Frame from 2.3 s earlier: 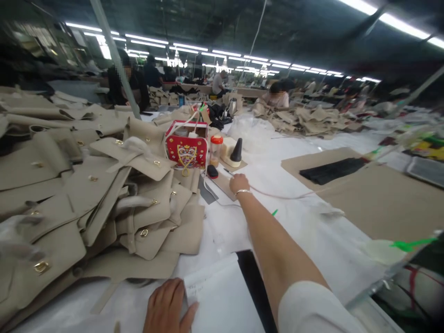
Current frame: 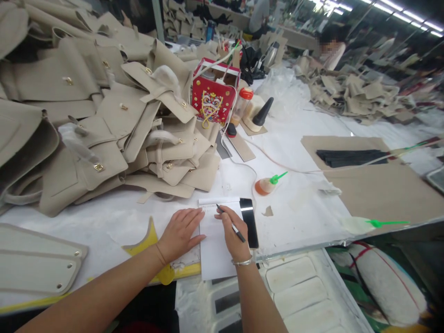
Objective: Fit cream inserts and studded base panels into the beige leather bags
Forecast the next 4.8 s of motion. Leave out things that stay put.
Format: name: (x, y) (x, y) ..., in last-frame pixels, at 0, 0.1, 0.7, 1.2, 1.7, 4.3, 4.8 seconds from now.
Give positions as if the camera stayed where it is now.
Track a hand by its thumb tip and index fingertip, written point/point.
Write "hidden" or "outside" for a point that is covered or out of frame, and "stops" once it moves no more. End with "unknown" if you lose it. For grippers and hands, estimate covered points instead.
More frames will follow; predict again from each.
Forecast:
black pen: (231, 224) (224, 226) (222, 226) (223, 225) (223, 226) hidden hidden
left hand: (203, 235)/(203, 215) (201, 237)/(202, 217) (202, 237)/(202, 217) (202, 237)/(202, 217) (202, 237)/(202, 217) outside unknown
right hand: (223, 216)/(219, 209) (217, 216)/(215, 210) (215, 215)/(212, 214) (217, 215)/(214, 214) (216, 215)/(214, 215) (246, 123)/(247, 153) outside

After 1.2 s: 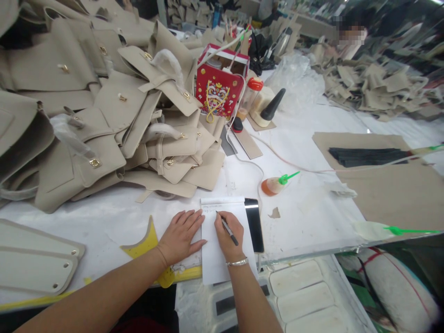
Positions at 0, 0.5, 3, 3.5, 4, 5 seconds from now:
left hand: (204, 240)/(205, 218) (204, 240)/(204, 218) outside unknown
right hand: (221, 217)/(217, 215) (220, 217)/(217, 216) (263, 111)/(260, 150) outside outside outside

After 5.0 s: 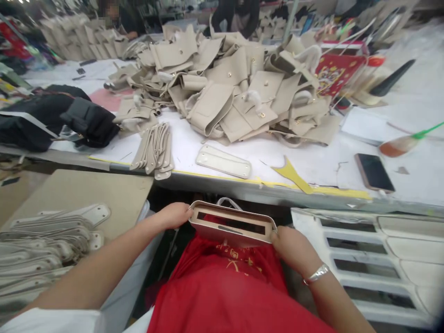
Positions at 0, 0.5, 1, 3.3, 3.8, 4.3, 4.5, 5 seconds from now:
right hand: (273, 233)/(277, 242) (277, 233)/(277, 240) (276, 232)/(277, 240) outside outside unknown

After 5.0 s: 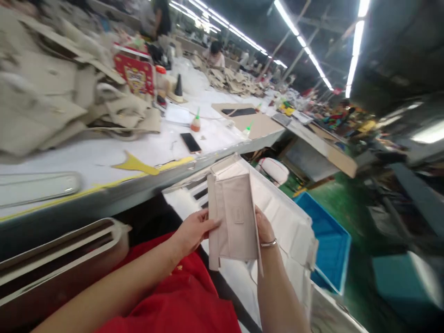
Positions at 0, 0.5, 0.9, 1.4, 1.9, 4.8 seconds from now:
beige leather handbag: (59, 273) (59, 273) (55, 272) (69, 266) (85, 251) (75, 266)
cream insert with lining: (234, 220) outside (8, 234) (16, 252) (49, 260) (53, 266)
left hand: (218, 218)/(222, 209) outside outside outside outside outside
right hand: (260, 212)/(246, 205) outside/(10, 169) (49, 241)/outside (6, 281)/outside (19, 296)/outside (111, 207)/(118, 226)

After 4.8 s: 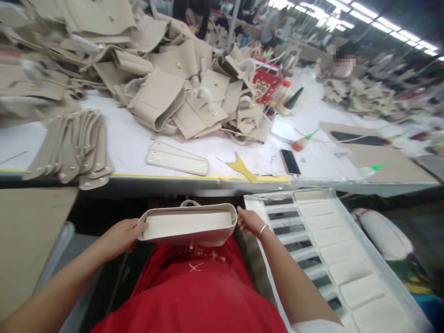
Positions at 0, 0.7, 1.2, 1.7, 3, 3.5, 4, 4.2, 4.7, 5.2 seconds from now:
beige leather handbag: (189, 227) (197, 223) (191, 223) (192, 226) (197, 226) (196, 226) (198, 223) (196, 223) (192, 225) (189, 225)
cream insert with lining: (189, 224) (197, 222) (191, 223) (192, 224) (197, 224) (196, 224) (198, 222) (196, 222) (192, 224) (189, 225)
left hand: (153, 221)/(149, 233) (154, 219)/(151, 230) (152, 218)/(150, 228) (154, 220)/(149, 231) (152, 219)/(148, 229) (153, 220)/(143, 231) (150, 215)/(148, 227) (153, 217)/(146, 226) (211, 241)/(215, 229) (219, 243)/(227, 229)
right hand: (235, 205)/(233, 221) (238, 219)/(238, 228) (230, 212)/(231, 213) (235, 222)/(239, 231) (235, 223)/(237, 231) (233, 221)/(238, 231) (236, 220)/(239, 230) (233, 220)/(237, 230) (237, 221)/(239, 228) (237, 218)/(235, 229)

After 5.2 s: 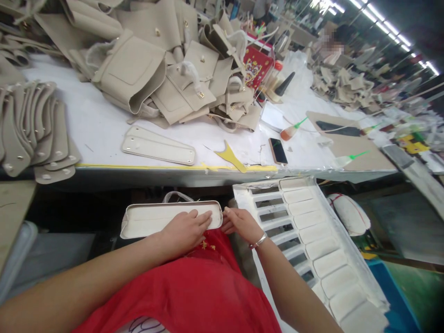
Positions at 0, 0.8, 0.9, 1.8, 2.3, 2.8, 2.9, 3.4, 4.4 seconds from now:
beige leather handbag: (171, 220) (171, 219) (171, 219) (176, 218) (175, 218) (180, 220) (181, 221) (180, 219) (173, 217)
cream insert with lining: (171, 220) (171, 219) (171, 219) (176, 218) (175, 220) (180, 222) (181, 224) (180, 221) (173, 220)
left hand: (204, 237)/(213, 221) (205, 239)/(211, 220) (205, 239)/(211, 220) (124, 216)/(116, 224) (183, 206)/(190, 199) (192, 208)/(201, 209) (191, 211)/(200, 209) (182, 211)/(192, 207) (139, 215)/(144, 212)
right hand: (222, 210)/(220, 221) (220, 212)/(223, 214) (218, 212)/(222, 214) (213, 214)/(221, 218) (213, 204)/(212, 196) (212, 206)/(211, 207) (212, 208)/(212, 209) (199, 206)/(205, 202) (195, 205)/(202, 201)

